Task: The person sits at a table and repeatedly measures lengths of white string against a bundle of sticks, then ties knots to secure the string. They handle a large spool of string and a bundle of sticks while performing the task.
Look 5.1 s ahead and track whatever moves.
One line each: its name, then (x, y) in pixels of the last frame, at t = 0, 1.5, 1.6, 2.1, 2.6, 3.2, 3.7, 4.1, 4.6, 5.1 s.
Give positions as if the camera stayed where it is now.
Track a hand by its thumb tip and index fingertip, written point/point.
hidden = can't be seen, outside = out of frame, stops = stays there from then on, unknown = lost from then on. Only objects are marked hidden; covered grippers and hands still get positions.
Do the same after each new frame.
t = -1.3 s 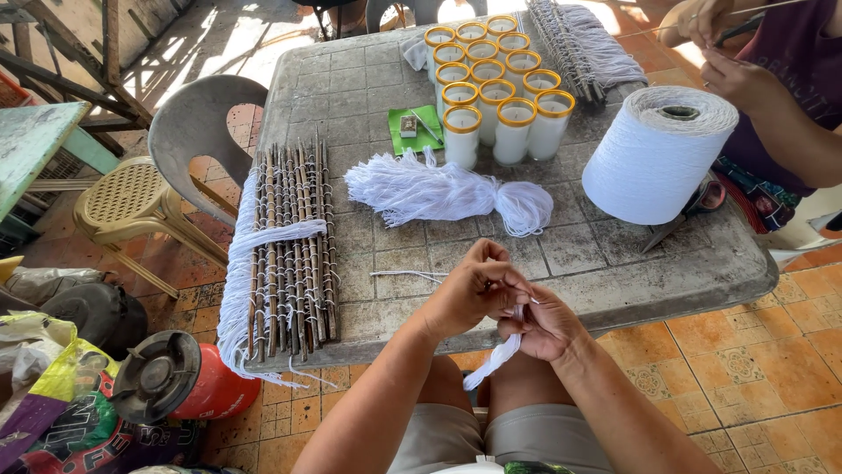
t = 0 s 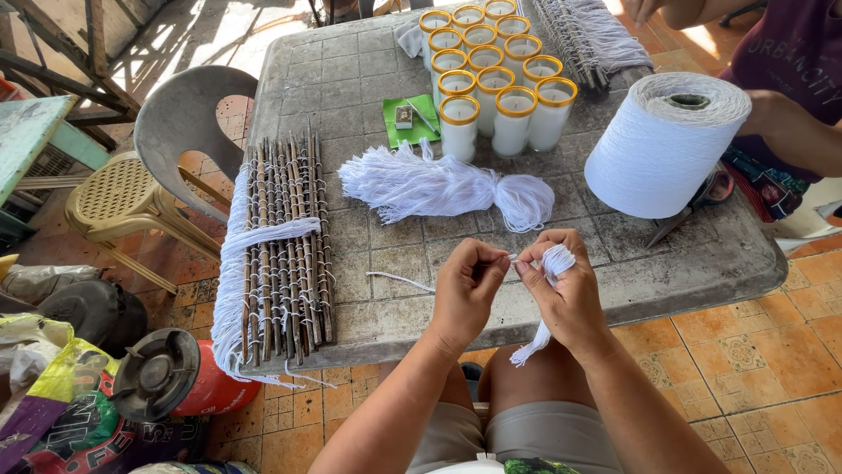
small bunch of knotted white strings: (550, 292) (520, 315) (531, 314) (608, 256) (613, 272) (746, 274) (767, 326) (604, 298) (621, 308) (620, 314)
single white string: (424, 287) (423, 318) (423, 319) (553, 273) (532, 278) (648, 259) hidden hidden hidden hidden
single white string: hidden hidden hidden hidden hidden (628, 212) (584, 234) (516, 251) (504, 282) (489, 283)
left hand: (508, 257)/(502, 259) (524, 265)/(526, 259) (537, 277)/(538, 271) (499, 246)/(507, 228) (497, 230)/(506, 186) (487, 241)/(508, 189) (585, 251)/(584, 199) (432, 252)/(430, 256) (397, 258)/(397, 252) (375, 280)/(371, 280)
right hand: (519, 260)/(520, 265) (517, 314)/(516, 321) (516, 326)/(525, 317) (559, 204)/(561, 202) (528, 219)/(536, 215) (703, 225)/(703, 225) (598, 262)/(605, 262) (595, 239)/(596, 242) (595, 247)/(599, 247) (579, 257)/(578, 264)

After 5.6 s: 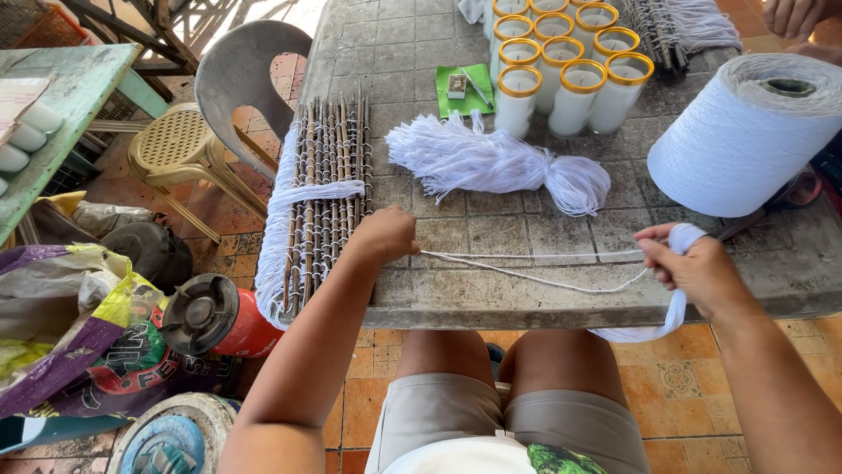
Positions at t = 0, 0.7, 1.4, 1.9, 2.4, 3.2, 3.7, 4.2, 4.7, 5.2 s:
small bunch of knotted white strings: (676, 309) (681, 279) (588, 295) (564, 294) (590, 290) (580, 294) (788, 279) (692, 285) (694, 284) (703, 283)
single white string: (539, 266) (526, 256) (484, 255) (457, 257) (452, 267) (458, 274) (678, 277) hidden hidden hidden
left hand: (421, 254)/(403, 250) (433, 231)/(421, 205) (560, 244)/(555, 239) (558, 239)/(554, 238) (559, 246)/(554, 249) (569, 248)/(567, 240) (559, 271)/(555, 259) (558, 223)/(573, 216) (562, 223)/(588, 205) (564, 228)/(580, 213)
right hand: (646, 249)/(640, 243) (641, 225)/(656, 195) (574, 241)/(610, 197) (554, 247)/(549, 246) (568, 240)/(565, 242) (597, 258)/(594, 274) outside (592, 209)/(595, 210) (589, 219)/(592, 217) (604, 218)/(604, 215)

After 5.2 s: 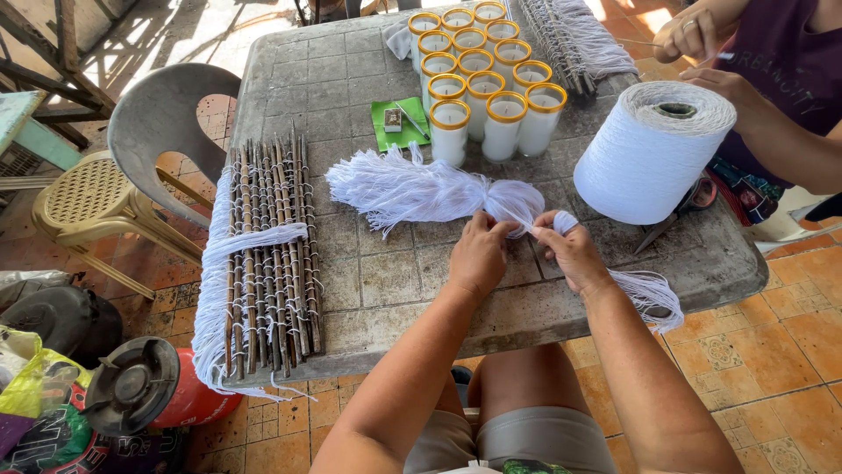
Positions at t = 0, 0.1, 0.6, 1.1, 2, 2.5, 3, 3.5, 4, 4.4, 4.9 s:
small bunch of knotted white strings: (625, 280) (628, 278) (609, 264) (810, 387) (635, 330) (637, 333) (639, 336) (640, 331) (653, 320) (568, 302) (549, 321)
single white string: (524, 224) (532, 221) (559, 221) (736, 302) (502, 279) (513, 282) (494, 280) (507, 284) (520, 264) (484, 289) (441, 284)
left hand: (502, 243)/(515, 228) (502, 242)/(514, 225) (499, 244)/(515, 222) (493, 245)/(504, 206) (379, 252)/(380, 261) (417, 258)/(414, 254) (380, 263)/(377, 263) (377, 258)/(378, 263) (388, 268)/(374, 244) (490, 253)/(502, 246) (514, 281)/(510, 277)
right hand: (535, 231)/(535, 227) (546, 226)/(545, 223) (604, 223)/(600, 222) (782, 290)/(779, 290) (605, 270)/(603, 276) (608, 270)/(606, 273) (597, 281)/(595, 282) (611, 277)/(607, 274) (644, 258)/(667, 238) (526, 291)/(541, 250) (538, 274)/(545, 247)

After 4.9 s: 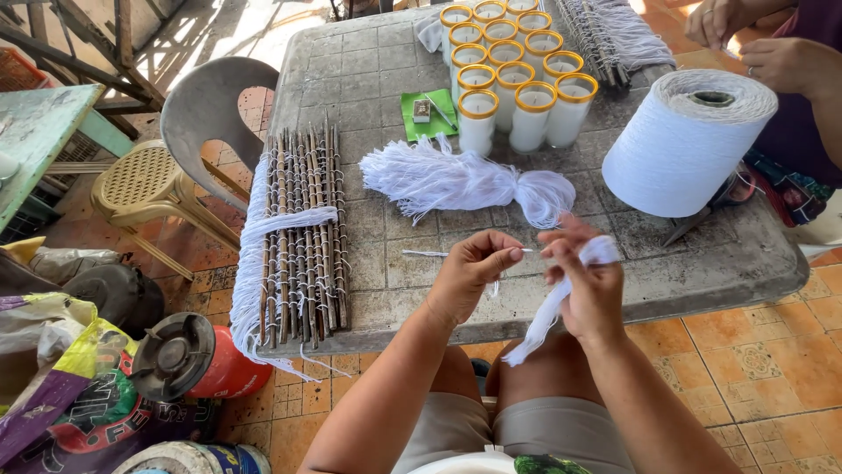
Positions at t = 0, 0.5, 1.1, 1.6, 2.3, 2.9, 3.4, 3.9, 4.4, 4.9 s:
small bunch of knotted white strings: (558, 295) (539, 311) (559, 306) (539, 309) (620, 285) (629, 280) (626, 281) (619, 288) (802, 333) (649, 305)
single white string: (454, 257) (440, 258) (438, 261) (438, 263) (607, 363) hidden hidden hidden hidden hidden
single white string: hidden hidden hidden hidden hidden hidden hidden (563, 224) (687, 237) (585, 229)
left hand: (525, 254)/(521, 251) (515, 244)/(511, 242) (523, 248)/(519, 246) (524, 251)/(523, 243) (579, 326)/(611, 320) (496, 288)/(509, 265) (571, 229)/(582, 191) (515, 238)/(528, 183) (506, 239)/(528, 185) (627, 286)/(632, 222)
right hand: (549, 249)/(558, 224) (528, 254)/(525, 256) (531, 250)/(531, 251) (529, 279)/(536, 289) (596, 207)/(592, 194) (575, 227)/(575, 217) (583, 218)/(584, 217) (577, 219)/(579, 213) (816, 250)/(813, 256) (625, 273)/(618, 257)

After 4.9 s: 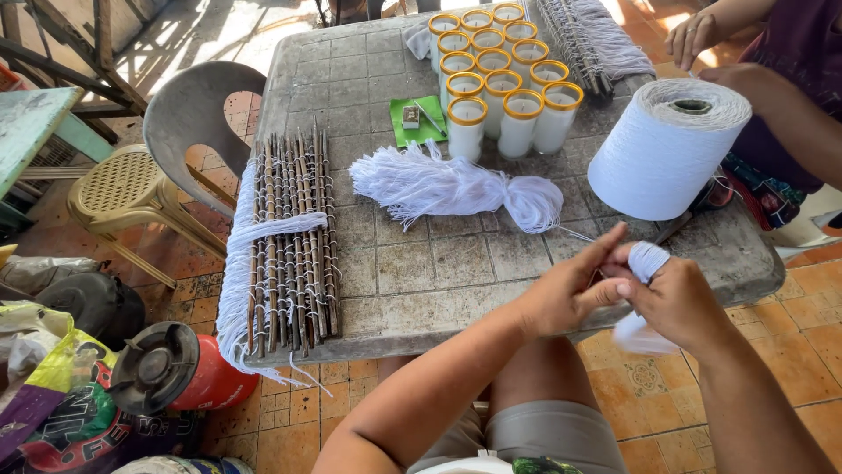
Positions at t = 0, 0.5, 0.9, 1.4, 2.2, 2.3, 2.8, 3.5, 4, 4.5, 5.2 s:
small bunch of knotted white strings: (641, 309) (638, 324) (639, 322) (636, 324) (633, 326) (634, 325) (633, 330) (653, 302) (562, 313) (552, 300) (548, 310)
single white string: (579, 236) (508, 270) (523, 272) (550, 271) (512, 269) (509, 272) (493, 275) (512, 252) (450, 263) (448, 261) (434, 270)
left hand: (620, 290)/(624, 228) (410, 244)/(406, 255) (480, 250)/(481, 243) (521, 262)/(518, 261) (415, 253)/(409, 253) (405, 249)/(399, 255) (384, 265)/(379, 265) (391, 265)/(373, 249) (534, 262)/(534, 228) (529, 257)/(526, 253) (518, 257)/(516, 256)
right hand: (617, 278)/(610, 262) (606, 258)/(607, 266) (610, 253)/(610, 260) (609, 255)/(608, 257) (605, 258)/(602, 263) (604, 261)/(597, 259) (590, 273)/(582, 261) (643, 242)/(673, 197) (524, 260)/(537, 221) (540, 255)/(543, 232) (529, 255)/(526, 257)

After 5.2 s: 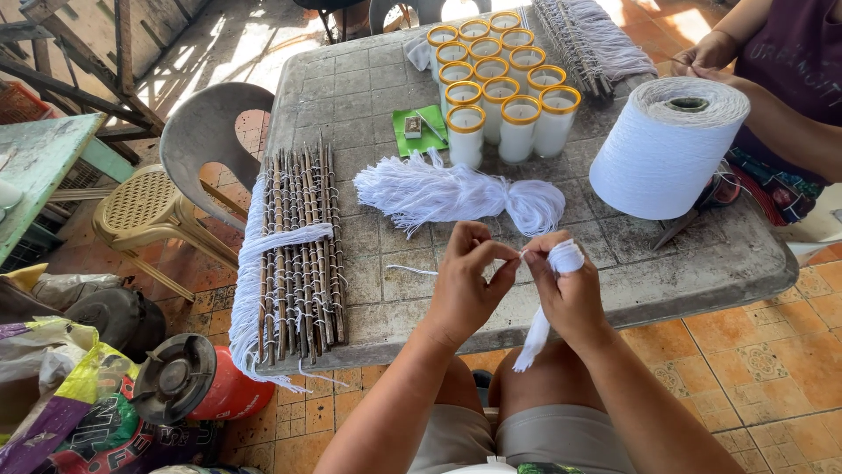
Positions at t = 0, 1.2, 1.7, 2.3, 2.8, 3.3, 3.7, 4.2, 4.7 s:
small bunch of knotted white strings: (546, 309) (716, 265) (641, 282) (673, 272) (647, 268) (628, 302) (632, 293) (636, 297) (656, 280)
single white string: (432, 273) (621, 262) hidden hidden hidden hidden hidden hidden hidden
single white string: hidden hidden hidden (590, 221) (589, 266) (502, 258) (503, 256) (505, 257) (524, 240)
left hand: (514, 257)/(512, 256) (498, 244)/(502, 229) (503, 237)/(516, 198) (488, 240)/(510, 192) (572, 250)/(585, 213) (398, 245)/(393, 257) (404, 245)/(402, 241) (399, 258)/(393, 259) (405, 257)/(388, 234)
right hand: (525, 255)/(522, 257) (756, 180)/(740, 186) (552, 234)/(553, 230) (672, 228)/(678, 224) (620, 283)/(611, 273) (605, 244)/(605, 249) (601, 247)/(601, 249) (602, 248)/(602, 252) (647, 230)/(641, 227)

